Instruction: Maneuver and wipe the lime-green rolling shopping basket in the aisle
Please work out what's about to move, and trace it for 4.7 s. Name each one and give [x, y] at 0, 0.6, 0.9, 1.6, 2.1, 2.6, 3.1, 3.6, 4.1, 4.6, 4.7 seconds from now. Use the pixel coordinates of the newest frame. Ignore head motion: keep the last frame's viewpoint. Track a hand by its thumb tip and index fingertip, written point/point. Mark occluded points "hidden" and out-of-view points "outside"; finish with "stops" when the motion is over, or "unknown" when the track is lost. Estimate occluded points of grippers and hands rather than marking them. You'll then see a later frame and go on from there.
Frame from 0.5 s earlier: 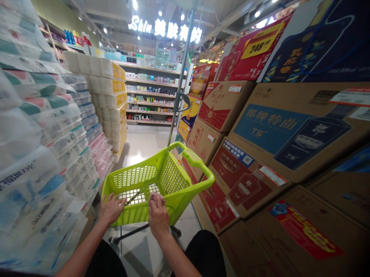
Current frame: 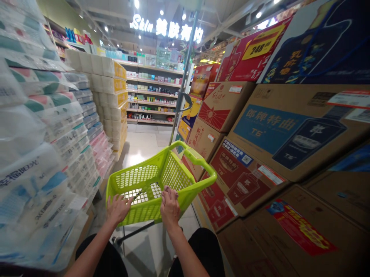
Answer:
lime-green rolling shopping basket: [157, 189] [163, 188] [165, 189] [166, 191] [162, 186] [156, 188] [151, 185] [149, 183] stops
small pink wiping cloth: [168, 193] [163, 200] [171, 196] [165, 202] [174, 195] [198, 197] [184, 198] [182, 201] [182, 197] [181, 197] [188, 193]
left hand: [130, 201]/[129, 203] [139, 199]/[143, 200] [138, 199]/[143, 193] [141, 202]/[144, 195] [137, 211]/[138, 210] [152, 203]/[153, 195] [151, 194]/[152, 191] [146, 189]/[147, 189] [152, 187]/[151, 191] stops
right hand: [163, 197]/[160, 194] [159, 203]/[155, 199] [168, 200]/[165, 196] [162, 207]/[159, 203] [171, 198]/[167, 192] [193, 199]/[199, 190] [182, 201]/[184, 191] [183, 201]/[184, 191] [183, 201]/[182, 191] [180, 198]/[180, 192] [185, 197]/[186, 189]

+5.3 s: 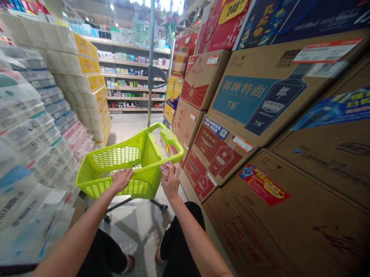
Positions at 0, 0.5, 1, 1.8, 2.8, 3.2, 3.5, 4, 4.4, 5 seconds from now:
lime-green rolling shopping basket: [129, 167] [129, 166] [130, 166] [133, 169] [138, 170] [137, 169] [137, 168] [137, 166] stops
small pink wiping cloth: [166, 171] [164, 172] [164, 176] [163, 175] [155, 181] [168, 173] [147, 183] [161, 174] [143, 184] [137, 186]
left hand: [133, 172]/[132, 175] [133, 172]/[132, 176] [134, 172]/[133, 176] [116, 179]/[114, 182] [118, 181]/[116, 191] stops
right hand: [163, 173]/[164, 168] [161, 177]/[161, 172] [161, 181]/[162, 175] [160, 179]/[159, 175] [154, 182]/[151, 175] [168, 175]/[165, 168] [148, 185]/[144, 178] [160, 176]/[158, 171] [145, 186]/[141, 179] [138, 188]/[136, 181]

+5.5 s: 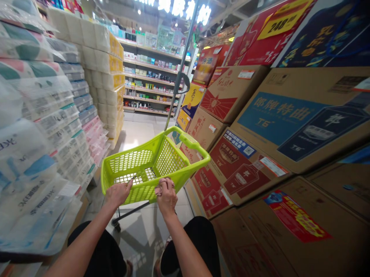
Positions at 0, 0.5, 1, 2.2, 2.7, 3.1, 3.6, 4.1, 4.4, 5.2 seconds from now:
small pink wiping cloth: [162, 188] [137, 197] [151, 192] [149, 196] [155, 196] [156, 195] [165, 195] [160, 194] [165, 191] [168, 192]
right hand: [161, 189]/[160, 183] [139, 200]/[137, 190] [152, 192]/[151, 187] [151, 197]/[148, 190] [158, 197]/[154, 191] [159, 198]/[155, 190] [166, 197]/[162, 193] [163, 195]/[160, 190] [168, 192]/[164, 191] [169, 195]/[167, 190]

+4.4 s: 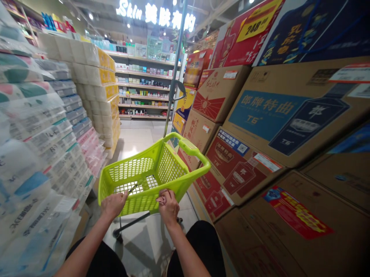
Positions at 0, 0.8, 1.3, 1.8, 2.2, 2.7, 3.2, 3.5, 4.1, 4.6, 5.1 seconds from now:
small pink wiping cloth: [163, 198] [166, 198] [166, 194] [167, 198] [167, 198] [170, 194] [176, 194] [180, 190] [186, 192] [200, 184] [203, 183]
right hand: [165, 199]/[162, 197] [167, 201]/[164, 197] [169, 198]/[166, 192] [169, 199]/[166, 195] [169, 201]/[167, 197] [171, 193]/[171, 189] [177, 195]/[174, 193] [180, 190]/[178, 188] [185, 190]/[185, 190] [198, 183]/[199, 183] [203, 180]/[203, 180]

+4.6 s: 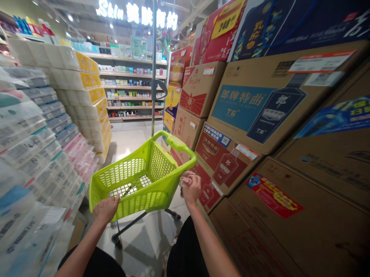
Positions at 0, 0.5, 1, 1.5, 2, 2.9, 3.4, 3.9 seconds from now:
lime-green rolling shopping basket: [141, 178] [141, 178] [141, 176] [142, 173] [140, 173] [140, 172] [141, 172] [135, 169]
small pink wiping cloth: [187, 180] [190, 179] [180, 183] [168, 181] [161, 181] [161, 176] [149, 190] [141, 196]
left hand: [119, 194]/[116, 206] [118, 195]/[115, 205] [122, 194]/[122, 191] [146, 194]/[147, 181] [142, 191]/[144, 178] [120, 204]/[126, 191] [125, 201]/[128, 209] [116, 199]/[120, 205]
right hand: [185, 179]/[186, 179] [190, 176]/[190, 175] [176, 184]/[179, 183] [167, 187]/[167, 179] [159, 184]/[157, 175] [158, 183]/[154, 176] [147, 197]/[143, 193] [141, 201]/[136, 198]

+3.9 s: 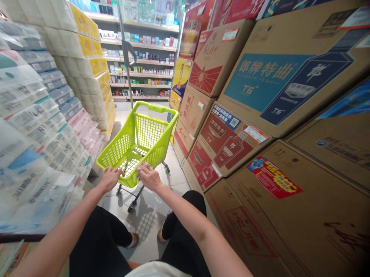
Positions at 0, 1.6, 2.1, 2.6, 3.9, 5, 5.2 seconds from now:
lime-green rolling shopping basket: [138, 145] [132, 138] [127, 141] [125, 144] [132, 142] stops
small pink wiping cloth: [143, 169] [152, 159] [146, 160] [150, 163] [158, 162] [167, 164] [156, 174]
left hand: [119, 170]/[123, 176] [133, 164]/[134, 165] [136, 172]/[135, 167] [140, 177]/[140, 171] [139, 168]/[142, 167] stops
right hand: [142, 174]/[138, 171] [150, 164]/[147, 159] [145, 163]/[146, 157] [148, 165]/[150, 160] [158, 164]/[155, 162] [166, 166]/[162, 165] [156, 175]/[153, 176]

